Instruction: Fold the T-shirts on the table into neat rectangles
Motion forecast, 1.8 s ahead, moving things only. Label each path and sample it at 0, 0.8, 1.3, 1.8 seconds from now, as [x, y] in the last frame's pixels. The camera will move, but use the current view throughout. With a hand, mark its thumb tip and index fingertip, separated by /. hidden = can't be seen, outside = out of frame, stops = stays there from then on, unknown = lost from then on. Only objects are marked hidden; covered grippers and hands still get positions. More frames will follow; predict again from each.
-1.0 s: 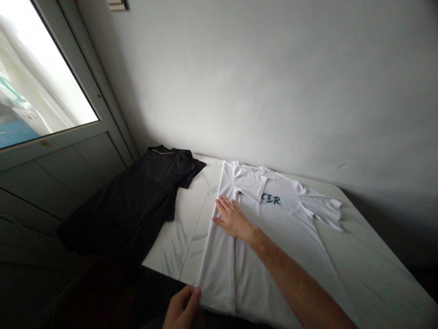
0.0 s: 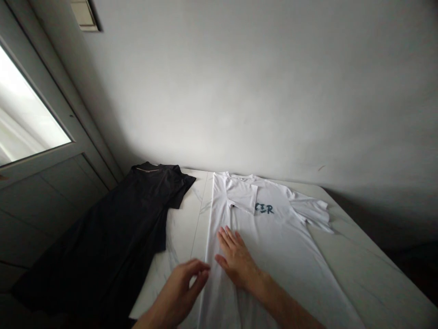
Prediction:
white T-shirt with blue print: [266, 249] [257, 239] [256, 234] [247, 233]
left hand: [211, 262]/[215, 255] [237, 243]/[240, 225] [236, 243]/[241, 226] [256, 184]/[256, 186]
right hand: [217, 251]/[215, 230] [324, 215]/[331, 220] [313, 202]/[311, 198] [294, 247]/[290, 232]

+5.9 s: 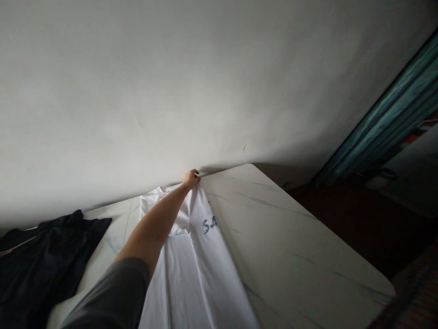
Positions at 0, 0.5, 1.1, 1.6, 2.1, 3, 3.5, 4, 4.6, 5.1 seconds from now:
white T-shirt with blue print: [188, 260] [185, 265] [184, 286] [188, 288] [188, 291] [187, 292] [185, 299] [176, 305] [179, 256] [178, 255]
left hand: [201, 178]/[201, 174] [213, 222]/[211, 207] outside outside outside/[228, 321] unknown

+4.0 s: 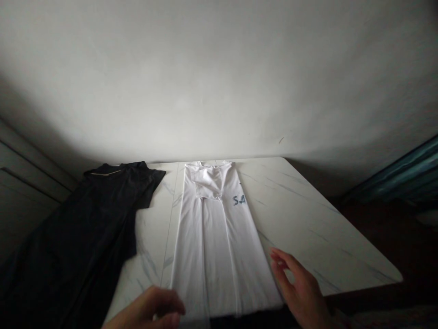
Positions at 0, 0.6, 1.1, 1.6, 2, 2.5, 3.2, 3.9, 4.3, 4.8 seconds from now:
white T-shirt with blue print: [215, 227] [208, 210] [208, 208] [208, 207] [208, 208] [208, 212] stops
left hand: [177, 312]/[180, 306] [197, 173]/[197, 169] [199, 168]/[196, 171] [196, 170]/[194, 171] [199, 177]/[194, 177] [204, 183]/[193, 171] [207, 194]/[207, 189] [207, 195]/[203, 189] [211, 187]/[213, 177] [207, 185]/[206, 179]
right hand: [274, 262]/[270, 253] [218, 174]/[215, 169] stops

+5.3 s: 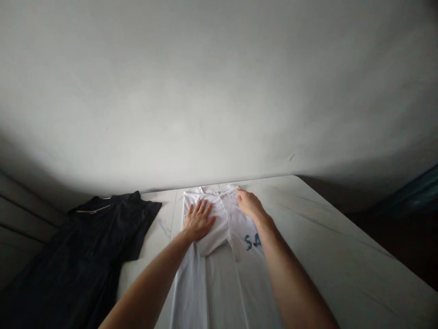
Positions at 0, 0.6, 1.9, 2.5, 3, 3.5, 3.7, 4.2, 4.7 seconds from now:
white T-shirt with blue print: [219, 254] [220, 252] [227, 306] [231, 317] [230, 289] [228, 317] [229, 323] outside outside
left hand: [214, 217]/[212, 204] [215, 217]/[212, 203] [282, 320]/[275, 275] outside outside outside outside unknown
right hand: [237, 195]/[232, 191] [236, 191]/[237, 182] outside outside outside outside outside outside outside

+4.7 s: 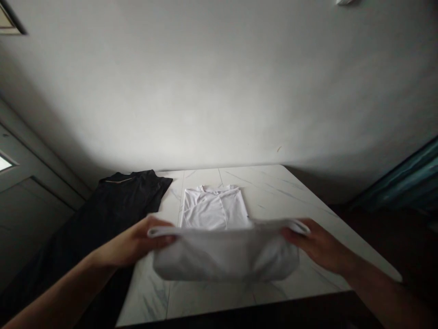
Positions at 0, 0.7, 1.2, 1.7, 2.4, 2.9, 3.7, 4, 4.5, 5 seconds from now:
white T-shirt with blue print: [222, 238] [215, 224] [214, 222] [214, 219] [214, 214] [216, 214] [214, 223] stops
left hand: [175, 223]/[171, 230] [195, 187]/[192, 189] [190, 187]/[189, 188] [186, 189]/[182, 184] [183, 246]/[177, 251] [185, 244]/[179, 250] [207, 241]/[211, 224] [200, 225]/[200, 212] [206, 208]/[205, 198] [205, 202]/[205, 193]
right hand: [281, 234]/[277, 236] [236, 187]/[236, 191] [236, 186]/[235, 187] [239, 189]/[240, 186] [252, 236]/[257, 243] [255, 240]/[258, 237] [224, 243]/[219, 226] [235, 223]/[236, 208] [223, 207]/[223, 195] [216, 201]/[217, 192]

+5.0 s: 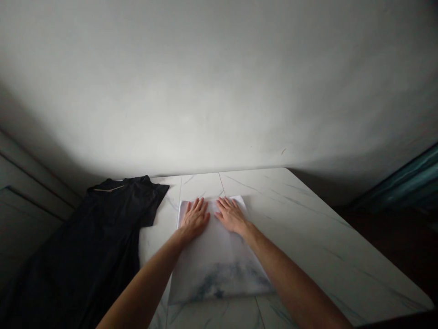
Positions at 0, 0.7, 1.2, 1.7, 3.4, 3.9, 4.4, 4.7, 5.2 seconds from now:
white T-shirt with blue print: [217, 245] [217, 245] [217, 245] [217, 245] [215, 250] [216, 248] [217, 252] [223, 250] [306, 238]
left hand: [205, 213]/[205, 202] [205, 236]/[204, 219] [206, 270]/[207, 247] [192, 286]/[194, 259] [180, 204]/[177, 201] [185, 209]/[185, 205] [192, 210]/[183, 215] [199, 205]/[194, 211] [264, 196]/[261, 199]
right hand: [218, 212]/[218, 200] [219, 236]/[221, 217] [229, 267]/[230, 242] [255, 284]/[257, 257] [238, 205]/[241, 195] [235, 203]/[238, 200] unknown

